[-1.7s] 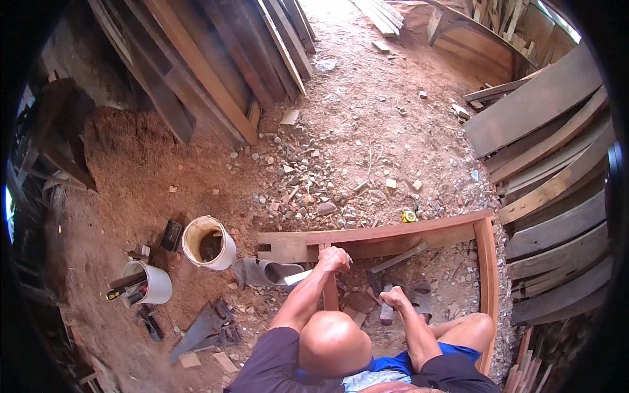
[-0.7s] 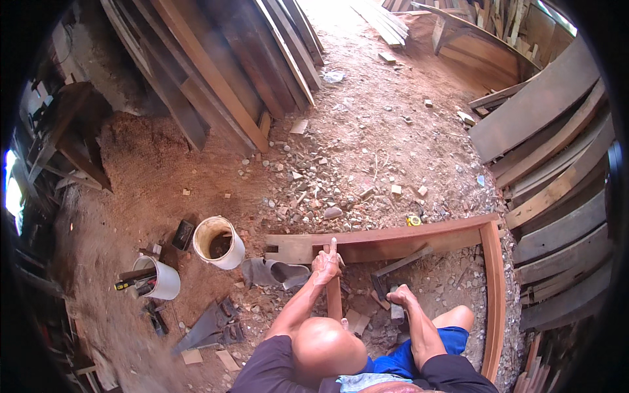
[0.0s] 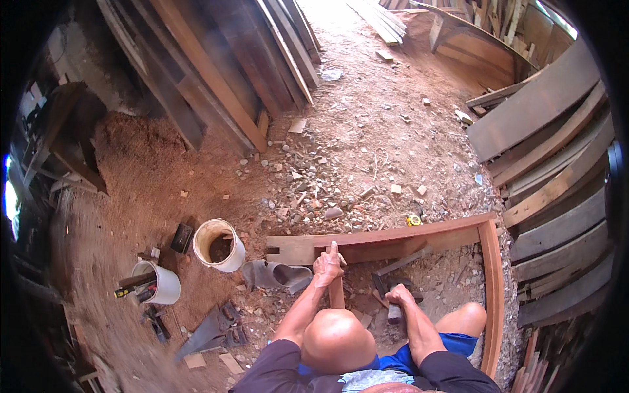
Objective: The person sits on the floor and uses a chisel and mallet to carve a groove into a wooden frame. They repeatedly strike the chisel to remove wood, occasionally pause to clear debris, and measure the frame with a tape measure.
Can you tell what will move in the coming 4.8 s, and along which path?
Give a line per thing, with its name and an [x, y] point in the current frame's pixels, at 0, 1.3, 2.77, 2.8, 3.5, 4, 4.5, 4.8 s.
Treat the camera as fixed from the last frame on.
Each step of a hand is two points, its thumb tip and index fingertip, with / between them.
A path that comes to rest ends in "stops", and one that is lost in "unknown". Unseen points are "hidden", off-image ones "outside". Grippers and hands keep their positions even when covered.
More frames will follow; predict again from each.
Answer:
wood-handled chisel: [340, 259] [342, 259] [328, 315] [327, 316] [330, 314] [331, 319] [343, 304] [355, 246]
dark block-headed mallet: [396, 305] [399, 299] [368, 303] [367, 305] [366, 300] [369, 301] [374, 297] [388, 302]
left hand: [340, 272]/[334, 241] [343, 272]/[335, 241] [337, 328]/[328, 315] [337, 328]/[328, 316] [340, 324]/[331, 309] [334, 325]/[323, 308] [357, 303]/[352, 295] [368, 251]/[360, 245]
right hand: [388, 297]/[394, 295] [392, 295]/[396, 291] [368, 296]/[373, 297] [368, 296]/[373, 298] [369, 291]/[372, 290] [368, 287]/[367, 288] [375, 284]/[373, 286] [383, 288]/[382, 291]

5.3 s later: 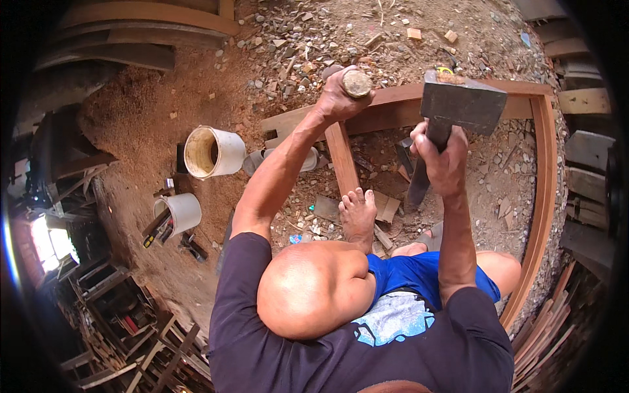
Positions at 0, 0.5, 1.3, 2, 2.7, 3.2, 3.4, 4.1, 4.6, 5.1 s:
wood-handled chisel: [355, 85] [346, 80] [356, 73] [366, 84] [353, 84] [343, 84] [341, 90] [352, 91] [346, 93] hidden
dark block-headed mallet: [452, 116] [492, 92] [449, 53] [418, 59] [356, 90] [440, 61] [414, 58] [385, 68] [379, 67] [343, 92]
left hand: [376, 95]/[366, 85] [366, 89]/[354, 80] [373, 82]/[366, 75] [375, 94]/[373, 79] [356, 108]/[352, 88] [363, 91]/[350, 82] [362, 93]/[349, 85] [366, 96]/[359, 81] [363, 96]/[358, 84] [353, 103]/[348, 86]
right hand: [418, 138]/[422, 132] [447, 107]/[448, 109] [410, 76]/[418, 76] [404, 90]/[410, 77] [367, 119]/[371, 102] [410, 88]/[419, 83] [397, 89]/[407, 81] [385, 94]/[397, 86] [384, 99]/[398, 94] [363, 112]/[370, 98]

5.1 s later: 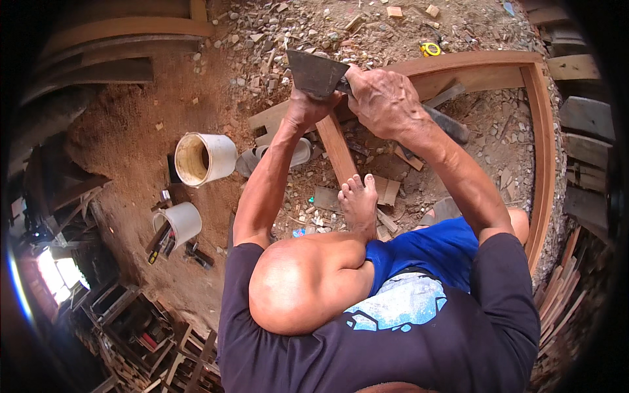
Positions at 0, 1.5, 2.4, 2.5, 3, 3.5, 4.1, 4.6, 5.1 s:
wood-handled chisel: hidden [321, 89] [326, 76] [327, 83] [322, 99] [325, 102] [284, 115] [322, 56] [334, 65]
dark block-headed mallet: [328, 78] [349, 61] [405, 40] [365, 53] [338, 69] [340, 74] [428, 84] [441, 82] [463, 67]
left hand: [340, 88]/[333, 71] [343, 90]/[336, 79] [348, 81]/[336, 72] [347, 84]/[339, 74] [346, 95]/[342, 82] [347, 95]/[339, 79] [321, 131]/[324, 122] [355, 64]/[340, 56] [359, 73]/[344, 64]
right hand: [352, 96]/[357, 81] [364, 89]/[378, 82] [383, 70]/[395, 64] [370, 84]/[382, 72] [361, 91]/[368, 79] [360, 104]/[361, 85] [408, 111]/[410, 100] [416, 111]/[421, 106] [425, 98]/[430, 97]

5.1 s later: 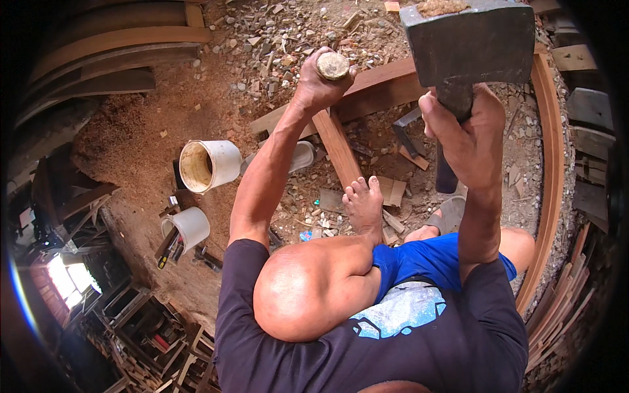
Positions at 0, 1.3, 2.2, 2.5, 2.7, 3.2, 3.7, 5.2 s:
wood-handled chisel: [332, 67] [324, 82] [322, 76] [327, 87] [324, 108] [325, 72] [333, 72] [323, 82]
dark block-headed mallet: [464, 65] [396, 44] [408, 47] [405, 41] [344, 83] [452, 51] [430, 40] [411, 52]
left hand: [358, 73]/[342, 65] [347, 85]/[336, 75] [346, 81]/[333, 71] [349, 90]/[339, 79] [348, 101]/[344, 82] [350, 77]/[336, 68] [356, 77]/[345, 66] [350, 85]/[335, 79]
right hand: [424, 101]/[430, 99] [381, 86]/[393, 72] [387, 83]/[399, 74] [383, 79]/[396, 73] [365, 105]/[372, 91] [420, 77]/[428, 79] [407, 74]/[415, 69] [396, 91]/[405, 79]

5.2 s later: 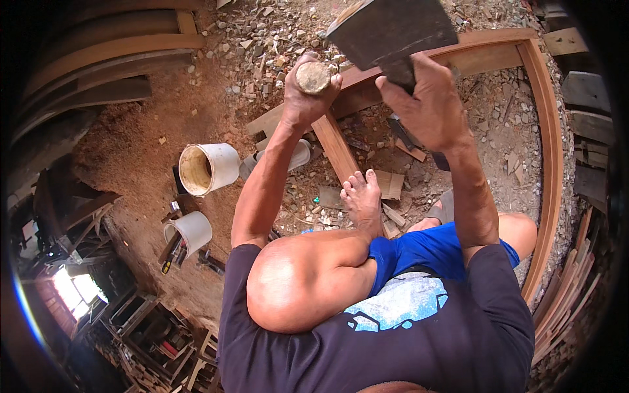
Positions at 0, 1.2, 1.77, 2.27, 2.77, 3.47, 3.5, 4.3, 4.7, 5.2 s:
wood-handled chisel: [313, 79] [312, 115] [307, 112] [316, 93] [312, 104] [310, 91] [311, 92] [316, 81] [343, 85] [340, 90]
dark block-headed mallet: [393, 41] [333, 92] [345, 81] [355, 48] [327, 72] [382, 43] [386, 43] [381, 43] [392, 44] [364, 65]
left hand: [339, 80]/[324, 75] [337, 109]/[332, 97] [334, 107]/[323, 91] [338, 94]/[327, 87] [337, 97]/[333, 86] [335, 93]/[323, 86] [336, 94]/[323, 87] [341, 82]/[327, 79] [359, 90]/[348, 79] [358, 88]/[352, 72]
right hand: [382, 80]/[390, 68] [354, 111]/[362, 95] [365, 114]/[365, 96] [361, 87]/[373, 70] [346, 95]/[360, 80] [377, 85]/[386, 69] [379, 84]/[387, 68] [375, 81]/[384, 69] [389, 78]/[397, 66] [382, 89]/[388, 74]

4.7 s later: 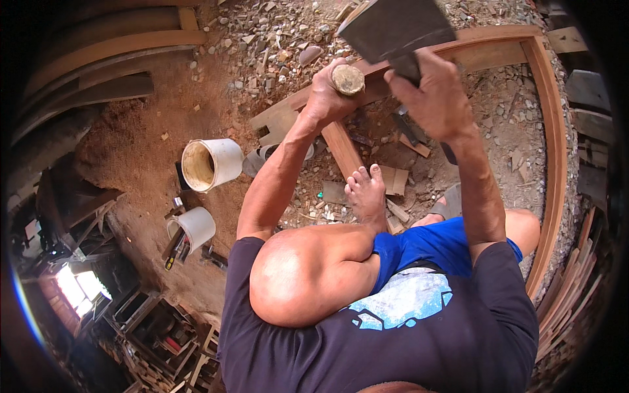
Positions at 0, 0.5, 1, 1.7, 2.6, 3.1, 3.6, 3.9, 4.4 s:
wood-handled chisel: [347, 81] [344, 85] [324, 90] [316, 109] [304, 90] [302, 94] [318, 97] [312, 105] [308, 82]
dark block-headed mallet: [398, 39] [369, 61] [368, 55] [336, 80] [357, 36] [332, 51] [327, 62] [323, 74] [360, 51]
left hand: [363, 85]/[352, 74] [362, 83]/[356, 67] [347, 92]/[340, 77] [340, 104]/[333, 89] [329, 87]/[320, 85] [332, 87]/[325, 72] [343, 94]/[338, 80] [337, 100]/[331, 86] [335, 78]/[322, 66]
right hand: [395, 74]/[402, 62] [387, 85]/[393, 69] [377, 90]/[385, 77] [359, 105]/[367, 88] [356, 85]/[367, 65] [345, 91]/[356, 75] [349, 94]/[357, 78] [347, 97]/[356, 82] [366, 94]/[369, 76]

